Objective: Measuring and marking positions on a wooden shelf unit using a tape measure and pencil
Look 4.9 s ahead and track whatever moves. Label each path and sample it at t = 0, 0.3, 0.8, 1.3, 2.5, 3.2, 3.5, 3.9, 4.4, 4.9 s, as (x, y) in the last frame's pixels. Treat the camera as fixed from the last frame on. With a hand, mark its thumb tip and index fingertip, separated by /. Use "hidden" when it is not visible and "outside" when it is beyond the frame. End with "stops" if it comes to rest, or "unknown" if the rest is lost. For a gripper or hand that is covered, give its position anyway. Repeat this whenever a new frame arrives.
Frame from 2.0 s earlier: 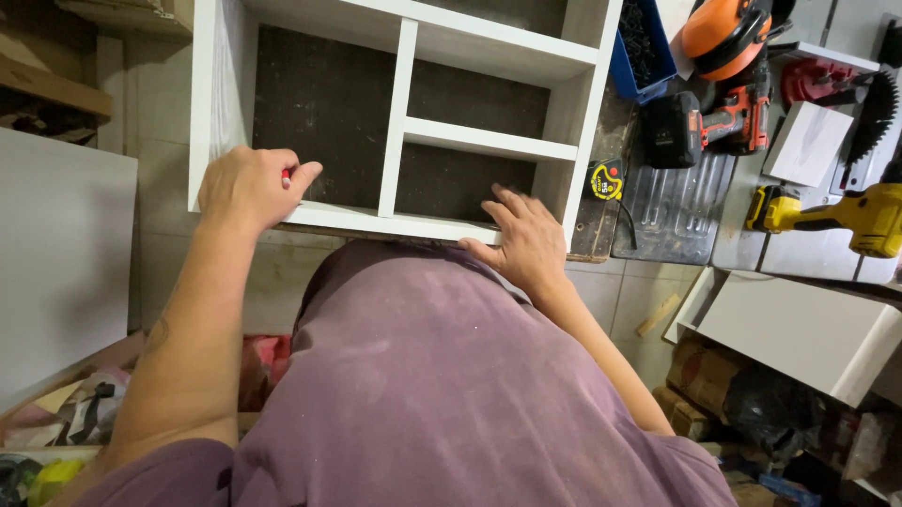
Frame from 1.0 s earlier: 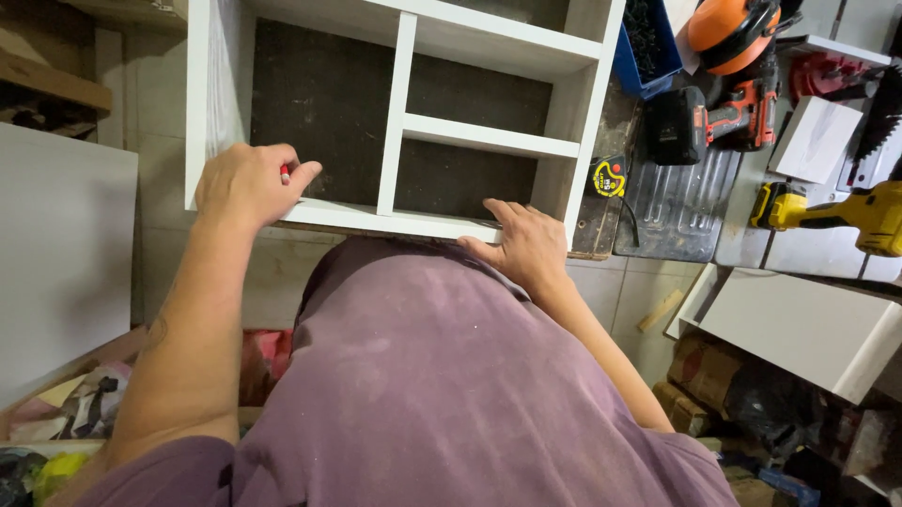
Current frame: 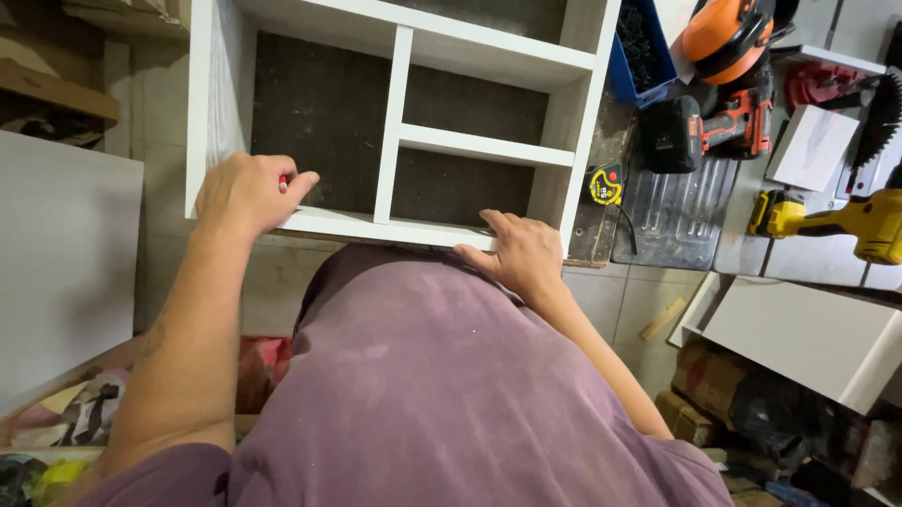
red pencil: (283, 183) (284, 183) (284, 182) (282, 184) (282, 183) (283, 182) (282, 182) (282, 182) (253, 151) (266, 168)
left hand: (306, 183)/(290, 202) (306, 181)/(291, 203) (306, 181)/(289, 204) (304, 181)/(289, 205) (305, 182)/(290, 204) (305, 183)/(289, 205) (305, 182)/(290, 204) (308, 182)/(292, 201) (284, 139)/(294, 154) (308, 157)/(311, 178)

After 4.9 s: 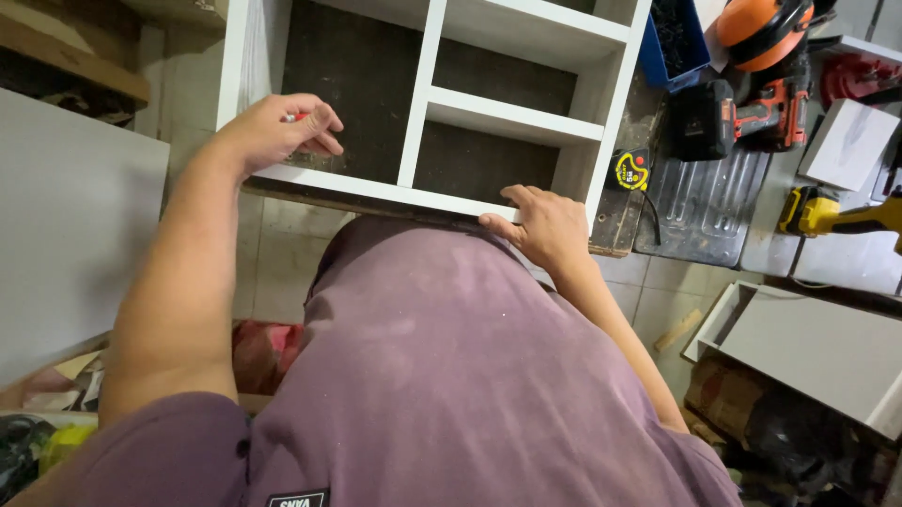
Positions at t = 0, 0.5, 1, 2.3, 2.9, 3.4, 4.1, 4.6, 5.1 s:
left hand: (340, 106)/(339, 134) (315, 87)/(333, 136) (311, 95)/(329, 115) stops
right hand: (483, 219)/(505, 198) (495, 202)/(513, 205) (497, 203)/(515, 206) (496, 202)/(514, 208) (495, 202)/(513, 206) (497, 200)/(514, 205) (499, 196)/(518, 211) (497, 197)/(519, 211) (468, 219)/(503, 206)

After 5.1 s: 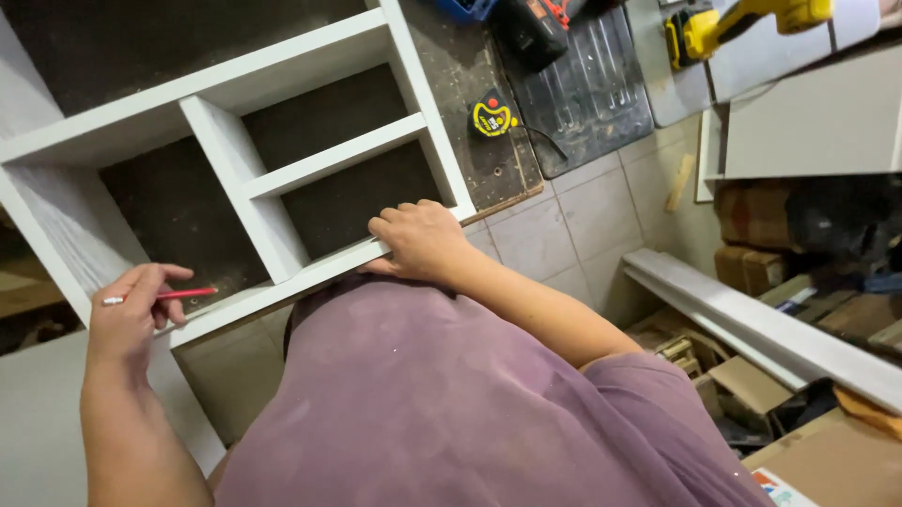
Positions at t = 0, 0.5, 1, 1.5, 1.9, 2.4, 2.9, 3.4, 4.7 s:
red pencil: (162, 296) (173, 293) (178, 293) (183, 290) (182, 287) (175, 290) (178, 287) (177, 284) hidden
left hand: (159, 266)/(188, 273) (173, 266)/(199, 274) (177, 264)/(201, 275) (182, 264)/(200, 279) (180, 261)/(200, 278) (172, 263)/(193, 273) (177, 259)/(198, 268) (179, 259)/(199, 267) (107, 374)/(120, 353)
right hand: (362, 270)/(388, 236) (369, 261)/(386, 239) (364, 260)/(386, 241) (365, 255)/(385, 248) (383, 247)/(383, 252) (379, 270)/(378, 243) (379, 266)/(382, 242) (380, 264)/(384, 240) (376, 270)/(369, 230)

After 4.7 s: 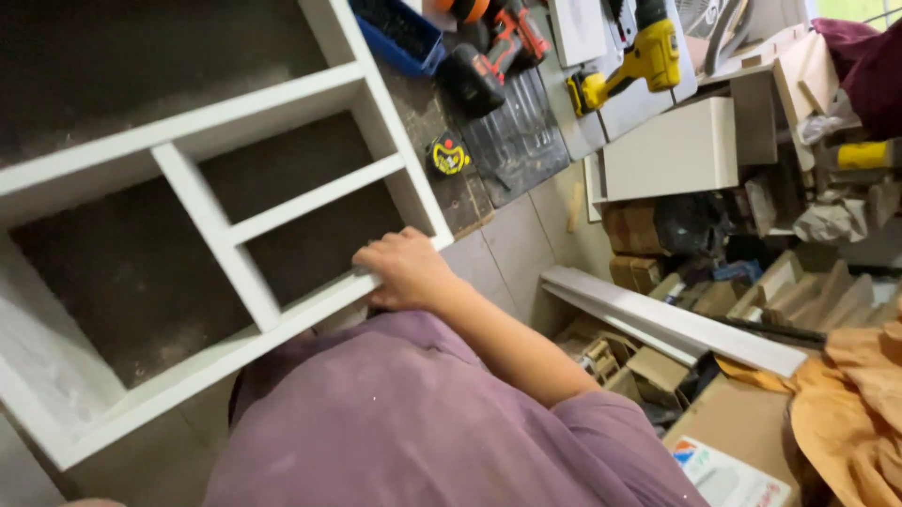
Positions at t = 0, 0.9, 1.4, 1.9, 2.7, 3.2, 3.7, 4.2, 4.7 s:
red pencil: hidden (484, 228) (482, 227) (481, 215) (525, 231) (529, 237) (517, 236) (506, 245) (399, 298)
yellow and black tape measure: (448, 156) (448, 156) (454, 168) (505, 157) (559, 204) (556, 212) (545, 198) (532, 211) (505, 219)
left hand: (121, 450)/(132, 424) (501, 232)/(494, 220) (500, 231)/(496, 226) (496, 214)/(494, 213) (536, 221)/(528, 219) (553, 237)/(544, 241) (550, 235)/(540, 245) (540, 234)/(529, 248) (419, 279)/(423, 290)
right hand: (369, 304)/(361, 265) (542, 57)/(547, 56) (458, 186)/(446, 147) (501, 173)/(495, 140) (574, 216)/(527, 204) (574, 233)/(539, 215) (541, 213)/(529, 218) (525, 219)/(521, 231) (488, 196)/(482, 208)

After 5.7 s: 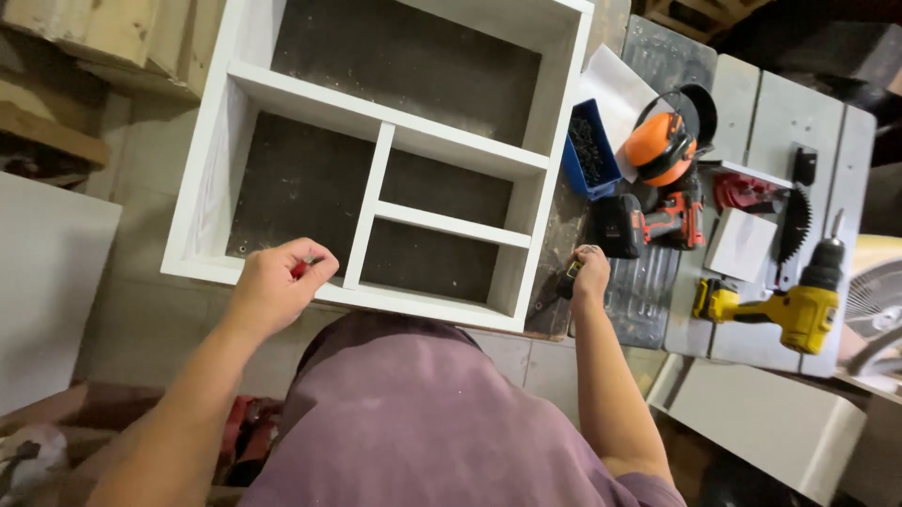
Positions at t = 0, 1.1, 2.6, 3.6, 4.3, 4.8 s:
red pencil: (300, 268) (354, 100) (354, 101) (353, 96) stops
yellow and black tape measure: (572, 273) (551, 249) hidden hidden hidden hidden
left hand: (329, 265)/(329, 270) (376, 111)/(381, 113) (375, 112)/(377, 117) (373, 105)/(378, 113) (380, 106)/(380, 111) (383, 106)/(382, 111)
right hand: (579, 253)/(574, 253) (548, 252)/(554, 251) stops

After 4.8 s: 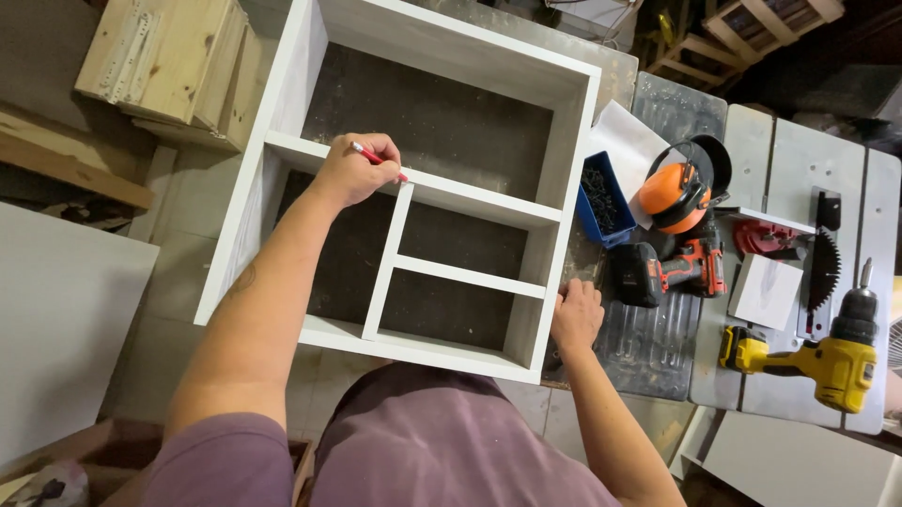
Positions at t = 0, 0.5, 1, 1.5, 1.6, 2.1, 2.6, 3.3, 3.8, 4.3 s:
red pencil: (378, 161) (324, 166) (319, 140) (317, 144) (311, 143) (298, 140) (288, 135) (275, 130) (143, 82) hidden
long white wooden shelf board: (413, 180) (413, 180) (416, 180) (414, 179) (413, 179) (411, 179) (408, 174) (401, 172) (405, 139) (484, 324)
left hand: (400, 170)/(399, 174) (357, 168)/(357, 168) (318, 162)/(325, 149) (319, 162)/(324, 153) (318, 163)/(323, 151) (307, 160)/(305, 148) (311, 152)/(304, 136) (300, 147)/(295, 134) (196, 97)/(211, 85) (352, 369)/(384, 365)
right hand: (560, 296)/(566, 297) (575, 282)/(588, 281) (514, 217)/(525, 194) (515, 215)/(525, 200) (513, 216)/(524, 201) (514, 220)/(529, 206) (520, 216)/(537, 204) (532, 213)/(543, 202) (641, 265)/(629, 268) (576, 416)/(576, 350)

